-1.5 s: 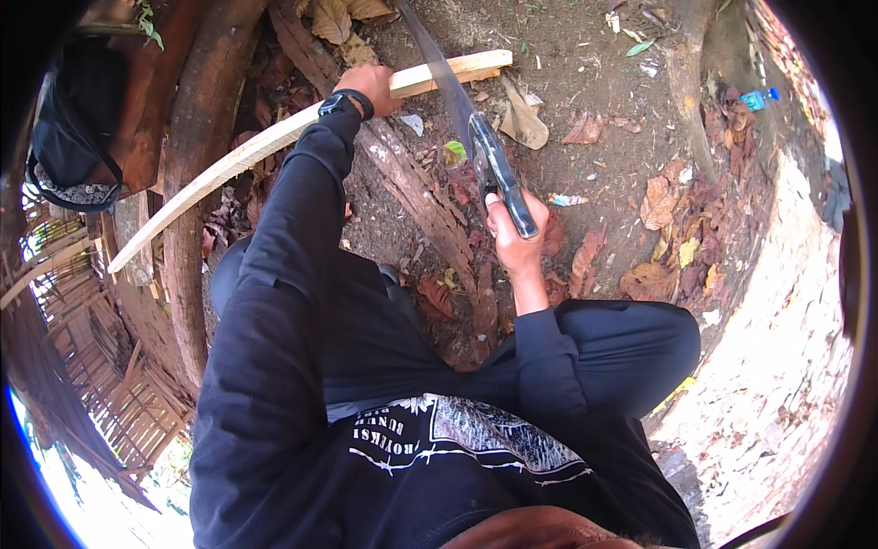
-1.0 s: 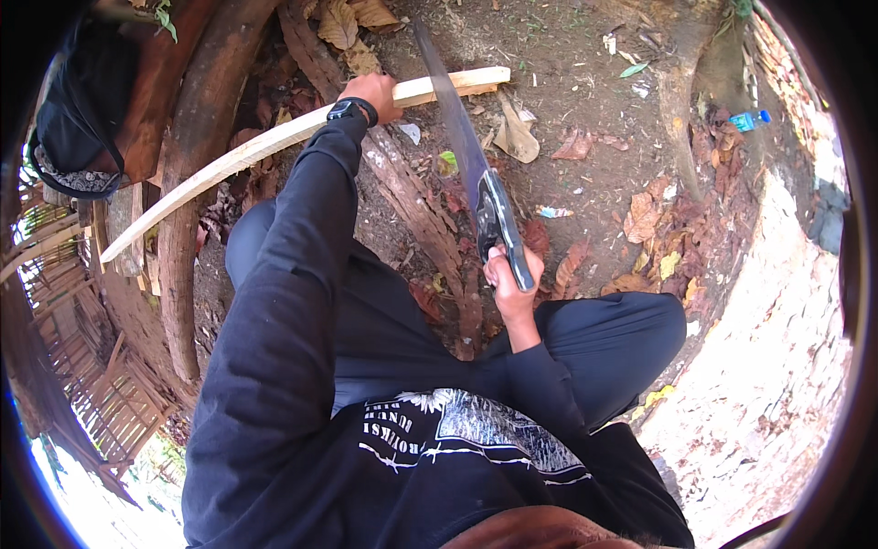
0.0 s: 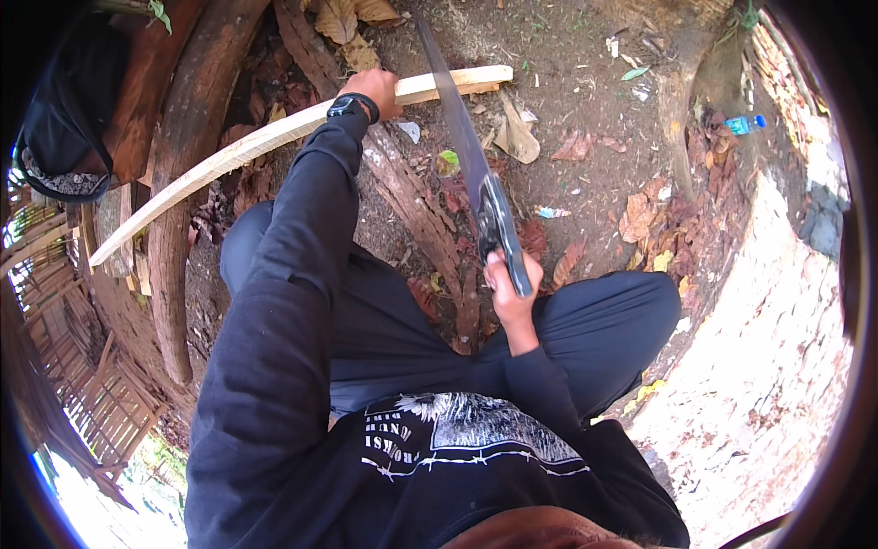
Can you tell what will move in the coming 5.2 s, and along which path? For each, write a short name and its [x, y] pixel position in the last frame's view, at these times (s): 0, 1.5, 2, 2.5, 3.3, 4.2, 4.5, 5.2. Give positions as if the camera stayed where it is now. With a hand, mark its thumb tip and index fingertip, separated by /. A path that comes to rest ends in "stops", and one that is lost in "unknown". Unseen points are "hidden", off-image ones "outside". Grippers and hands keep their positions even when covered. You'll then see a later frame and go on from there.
hand saw with black handle: [476, 167] [470, 121] [474, 148] [489, 183] [472, 130] [492, 191] [482, 172] [500, 205]
right hand: [491, 256]/[495, 262] [488, 202]/[494, 214] [496, 236]/[500, 244] [510, 274]/[514, 281] [490, 209]/[494, 215] [508, 282]/[513, 288] [498, 259]/[503, 267] [518, 296]/[522, 300]

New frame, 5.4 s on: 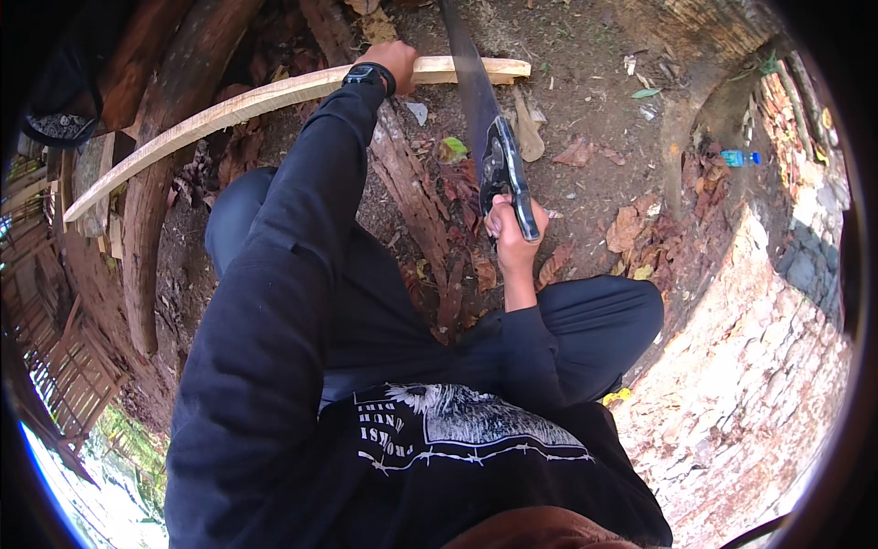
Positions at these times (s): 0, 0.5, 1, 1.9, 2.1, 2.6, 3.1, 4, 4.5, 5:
hand saw with black handle: [484, 121] [487, 127] [483, 131] [494, 173] [503, 191] [501, 196] [474, 98] [468, 70] [477, 103] [480, 130]
long pale wooden plank: [272, 96] [275, 95] [276, 98] [276, 94] [274, 98] [273, 97] [260, 103] [285, 65] [264, 108] [229, 114]
left hand: [408, 87]/[405, 67] [405, 85]/[402, 67] [406, 85]/[403, 66] [406, 86]/[405, 64] [406, 87]/[404, 66] [405, 85]/[405, 67] [407, 84]/[406, 68] [452, 38]/[451, 35] [410, 83]/[411, 62] [403, 80]/[388, 57]
right hand: [494, 208]/[498, 218] [495, 215]/[501, 224] [494, 219]/[497, 228] [502, 259]/[506, 268] [515, 282]/[519, 291] [511, 285]/[514, 289] [492, 171]/[494, 176] [505, 147]/[507, 168] [486, 175]/[489, 184] [474, 169]/[471, 177]

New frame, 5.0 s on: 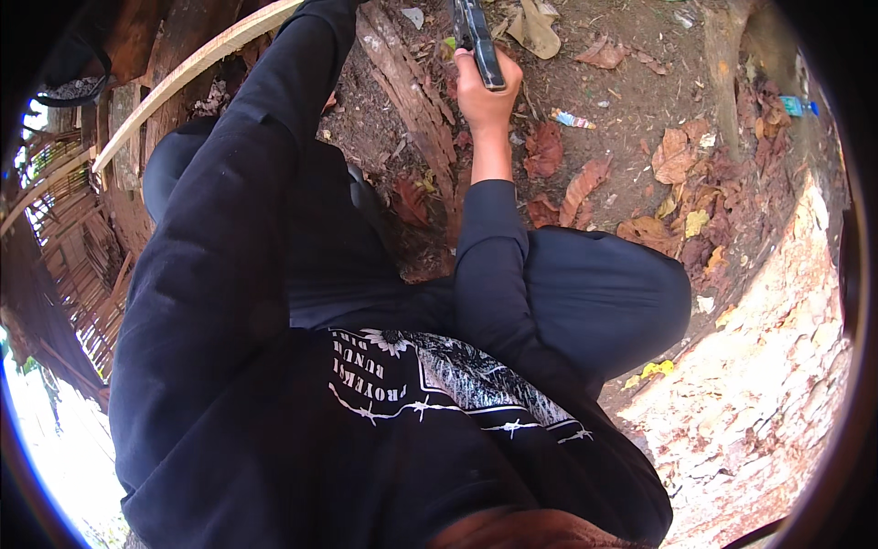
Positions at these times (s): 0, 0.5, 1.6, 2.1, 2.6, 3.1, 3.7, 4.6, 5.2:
hand saw with black handle: [464, 11] outside outside outside outside outside outside outside outside
long pale wooden plank: [226, 44] [262, 26] [252, 21] [243, 24] [239, 29] [246, 24] [261, 18] [256, 22] [253, 22]
right hand: [462, 52]/[463, 63] [472, 49]/[470, 59] [472, 40]/[475, 49] [501, 35]/[504, 55] [476, 49]/[479, 61] [477, 53]/[480, 63] [469, 49]/[472, 61] [471, 62]/[472, 71] [473, 37]/[478, 45]

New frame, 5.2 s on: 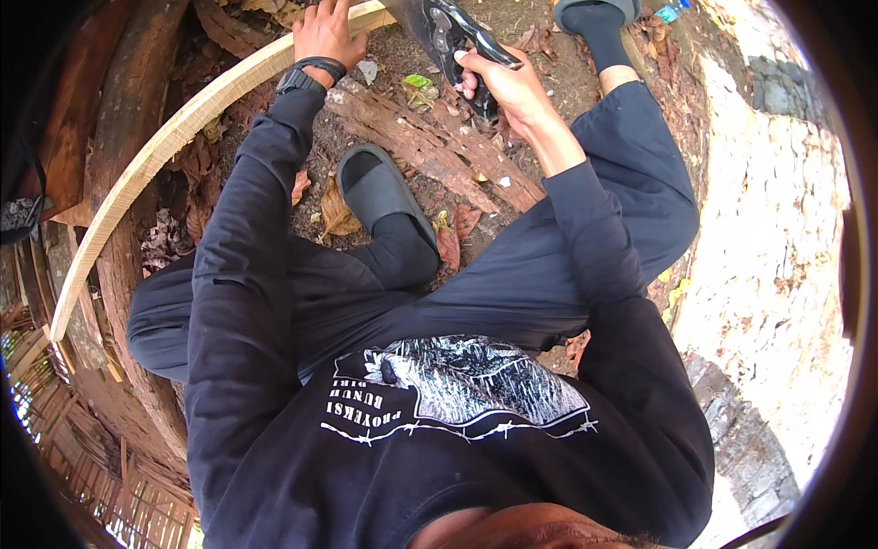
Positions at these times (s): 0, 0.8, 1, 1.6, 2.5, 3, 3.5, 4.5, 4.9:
hand saw with black handle: [428, 19] [466, 82] [458, 70] [484, 101] [441, 61] [441, 56] [478, 100] [427, 36] [471, 91]
long pale wooden plank: [195, 114] [196, 120] [196, 119] [193, 121] [222, 99] [198, 117] [196, 123] [190, 126] [181, 137]
left hand: [361, 30]/outside [363, 34]/[337, 23] [356, 41]/[337, 26] [345, 41]/[338, 24] [338, 44]/[331, 27] stops
right hand: [458, 58]/[463, 65] [513, 149]/[516, 165] [507, 138]/[514, 158] [531, 174]/[537, 192] [477, 127]/[476, 139] [480, 130]/[485, 144] [527, 180]/[533, 198] [469, 99]/[483, 117] [530, 171]/[538, 186]

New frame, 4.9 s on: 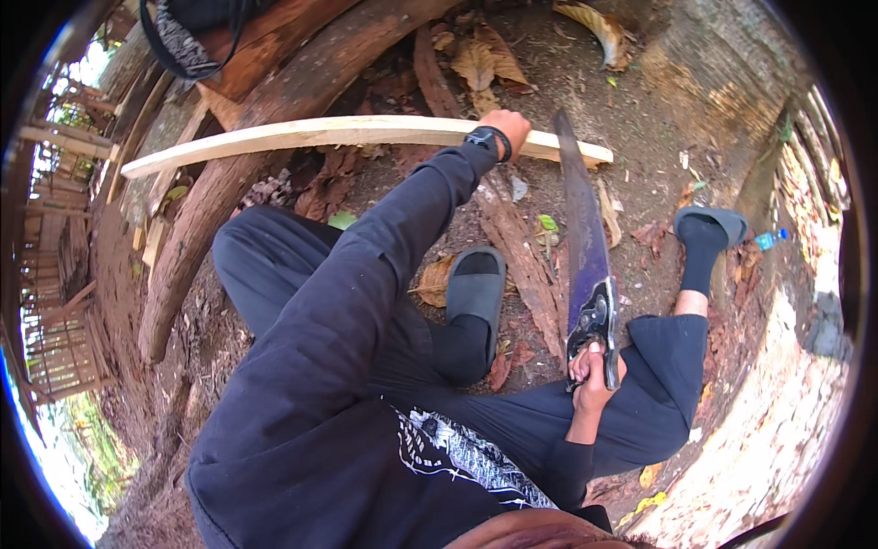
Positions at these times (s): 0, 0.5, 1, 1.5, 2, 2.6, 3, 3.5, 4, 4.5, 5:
hand saw with black handle: [587, 261] [582, 259] [598, 260] [595, 270] [590, 243] [590, 255] [585, 207] [589, 208] [584, 207] [594, 224] [593, 249]
long pale wooden plank: [350, 130] [358, 132] [377, 125] [372, 126] [372, 128] [376, 129] [381, 128] [378, 134] [374, 132] [384, 145] [381, 156]
left hand: [512, 151]/[515, 137] [502, 150]/[515, 125] [506, 141]/[515, 128] [511, 151]/[506, 132] [509, 151]/[504, 132] [509, 147]/[510, 130] [509, 148]/[509, 131] [510, 148]/[510, 131] [512, 150]/[511, 136] [517, 155]/[517, 141] [508, 168]/[507, 150]
right hand: [593, 346]/[592, 361] [585, 344]/[584, 355] [608, 337]/[604, 357] [596, 353]/[594, 369] [591, 320]/[590, 331] [586, 334]/[584, 343] [589, 273]/[590, 287] [596, 273]/[598, 293] [589, 282]/[589, 291] [602, 300]/[599, 309] [598, 325]/[598, 337]

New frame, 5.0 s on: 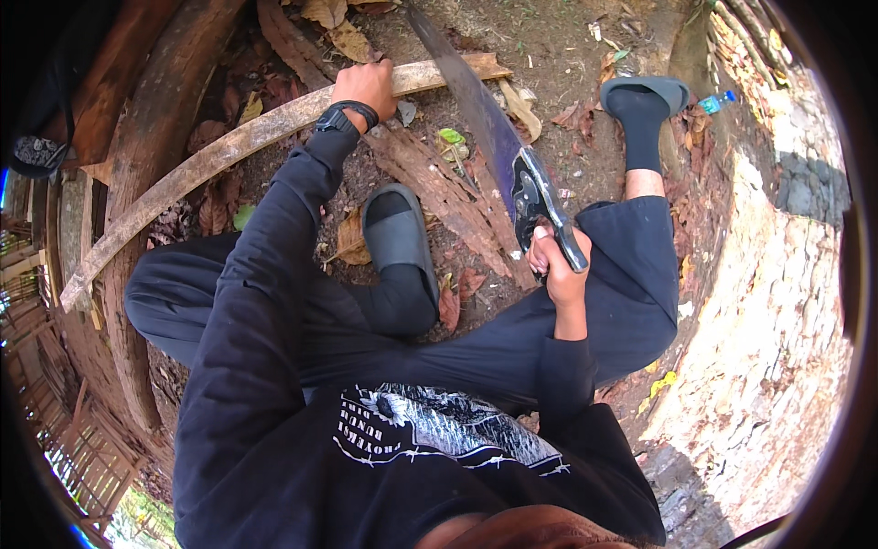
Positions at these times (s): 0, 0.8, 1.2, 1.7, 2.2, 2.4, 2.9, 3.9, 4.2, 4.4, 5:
hand saw with black handle: [505, 148] [481, 131] [483, 128] [502, 166] [503, 166] [499, 150] [515, 184] [522, 193] [456, 75] [463, 93] [471, 98]
left hand: [388, 92]/[381, 74] [363, 77]/[367, 57] [367, 81]/[370, 60] [368, 77]/[373, 57] [368, 77]/[372, 56] [370, 77]/[374, 56] [371, 78]/[372, 58] [374, 77]/[377, 53] stops
right hand: [537, 232]/[541, 245] [507, 213]/[510, 228] [514, 205]/[519, 223] [535, 248]/[537, 255] [534, 245]/[536, 258] [533, 228]/[536, 245] [547, 267]/[549, 277] [557, 277]/[556, 284] [487, 137]/[496, 153] [496, 164]/[503, 180] [503, 171]/[510, 181]

